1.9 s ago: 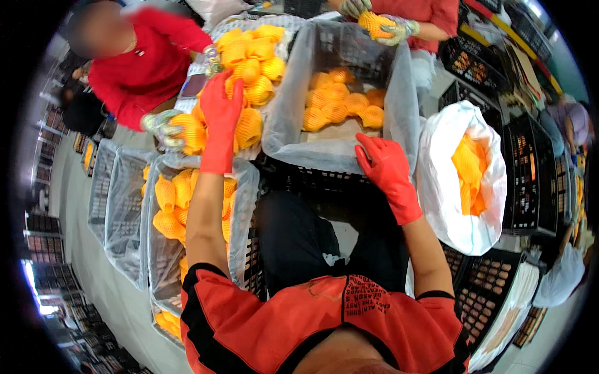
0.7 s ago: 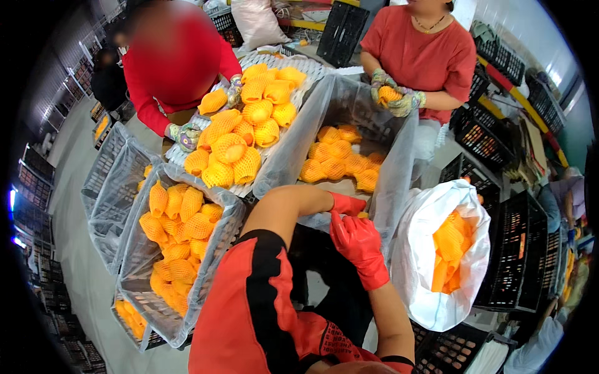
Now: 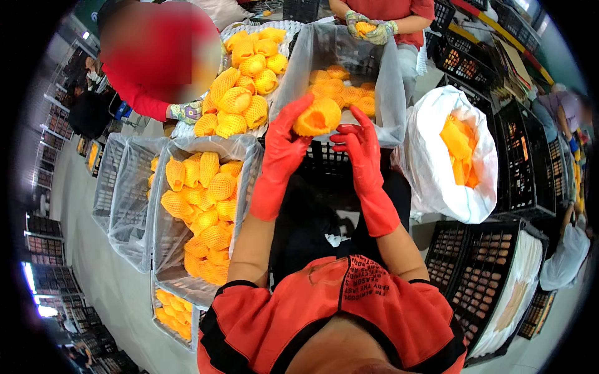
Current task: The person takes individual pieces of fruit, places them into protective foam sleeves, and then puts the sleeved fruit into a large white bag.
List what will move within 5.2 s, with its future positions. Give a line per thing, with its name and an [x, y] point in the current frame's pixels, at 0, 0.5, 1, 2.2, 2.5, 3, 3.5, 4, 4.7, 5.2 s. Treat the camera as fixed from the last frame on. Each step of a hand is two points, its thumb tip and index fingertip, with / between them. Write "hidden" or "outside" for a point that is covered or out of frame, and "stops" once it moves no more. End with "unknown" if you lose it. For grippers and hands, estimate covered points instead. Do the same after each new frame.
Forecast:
mango in yellow foam net: [317, 117] [326, 140] [326, 163] [342, 163] [343, 163] [279, 154] [210, 117] stops
left hand: [316, 134]/[310, 97] [313, 158]/[309, 134] [299, 143]/[309, 138] [333, 178]/[330, 165] [338, 196]/[338, 180] [277, 153]/[275, 140] [205, 114]/[197, 117] [309, 124]/[306, 105] [336, 144]/[334, 131] [339, 144]/[337, 126]
right hand: [344, 134]/[351, 110] [319, 173]/[355, 117] [322, 192]/[344, 134] [341, 181]/[362, 137] [331, 182]/[361, 138] [317, 171]/[315, 132] [356, 112]/[358, 102] [359, 109]/[360, 101] [328, 146]/[323, 135] [340, 145]/[339, 140]

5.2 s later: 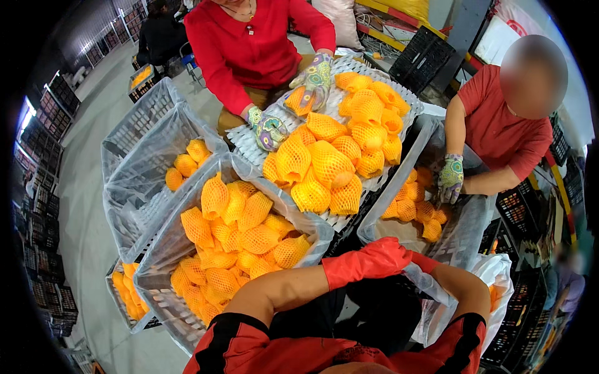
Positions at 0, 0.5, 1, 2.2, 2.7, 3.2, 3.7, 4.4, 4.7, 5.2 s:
mango in yellow foam net: hidden [388, 212] [390, 222] [434, 291] [432, 321] [429, 333] [432, 331] [376, 310] [292, 197] [284, 139]
left hand: [399, 270]/[409, 253] [396, 269]/[408, 252] [400, 268]/[408, 253] [421, 307]/[433, 264] [397, 314]/[429, 298] [397, 310]/[412, 292] [406, 333]/[418, 322] [373, 280]/[369, 257] [291, 159]/[280, 153] [272, 130]/[260, 129]
right hand: [389, 252]/[388, 243] [382, 218]/[385, 207] [384, 231]/[378, 208] [407, 302]/[450, 282] [399, 316]/[450, 291] [416, 327]/[436, 298] [400, 328]/[447, 297] [385, 308]/[405, 287] [444, 262]/[453, 252] [441, 262]/[447, 255]

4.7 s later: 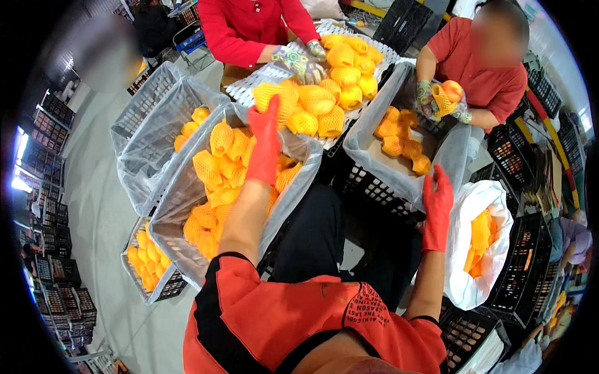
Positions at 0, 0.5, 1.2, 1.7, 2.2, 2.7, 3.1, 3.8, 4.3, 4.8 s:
mango in yellow foam net: [274, 99] [271, 88] [260, 90] [260, 90] [260, 90] [260, 90] [260, 90] [260, 90] [260, 90] hidden
red-blushed mango in yellow foam net: [421, 165] [421, 165] [421, 165] [417, 170] [424, 152] [413, 149] [398, 170] [401, 192] [393, 208] [411, 220]
left hand: [277, 98]/[268, 98] [261, 90]/[250, 91] [247, 94]/[241, 92] [253, 91]/[246, 94] [257, 90]/[249, 89] [388, 175]/[387, 129] [383, 184]/[377, 144] [364, 176]/[366, 157] [389, 191]/[384, 187] [384, 179]/[380, 176]
right hand: [429, 178]/[436, 169] [426, 178]/[430, 171] [424, 143]/[425, 133] [417, 170]/[426, 158] [405, 155]/[415, 145] [422, 155]/[428, 145] [382, 189]/[420, 157] [386, 205]/[421, 176] [376, 208]/[397, 183] [440, 228]/[406, 191]

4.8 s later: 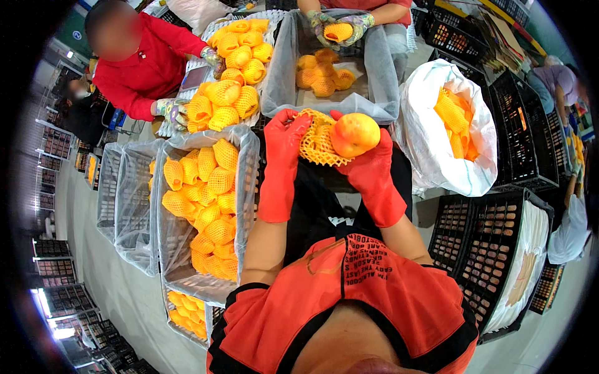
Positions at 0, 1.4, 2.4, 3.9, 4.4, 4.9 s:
red-blushed mango in yellow foam net: [344, 137] [318, 149] [321, 161] [331, 157] [335, 157] [331, 163]
left hand: [308, 117]/[305, 117] [340, 169]/[288, 126] [312, 158]/[309, 142] [316, 162]/[326, 158] [312, 161]/[329, 152] [313, 156]/[323, 139]
right hand: [385, 128]/[336, 114] [317, 161]/[332, 117] [321, 185]/[325, 126] [328, 184]/[338, 126] [330, 188]/[346, 123] [329, 193]/[340, 132]

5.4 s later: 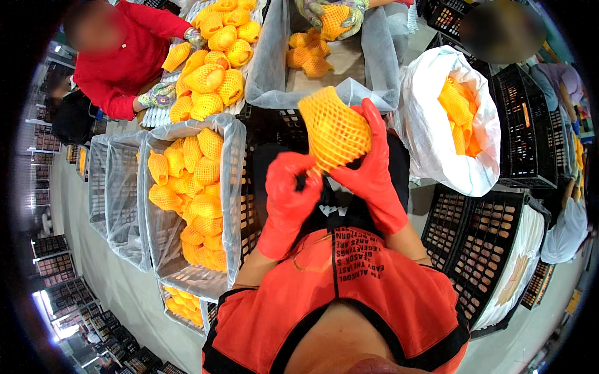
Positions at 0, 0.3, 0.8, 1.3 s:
red-blushed mango in yellow foam net: [336, 131] [339, 137] [296, 136] [170, 101]
left hand: [314, 172]/[313, 162] [323, 179]/[324, 172] [301, 141]/[290, 113] [181, 104]/[157, 106]
right hand: [325, 163]/[366, 104] [326, 155]/[364, 105] [301, 148]/[305, 113] [329, 94]/[333, 63]

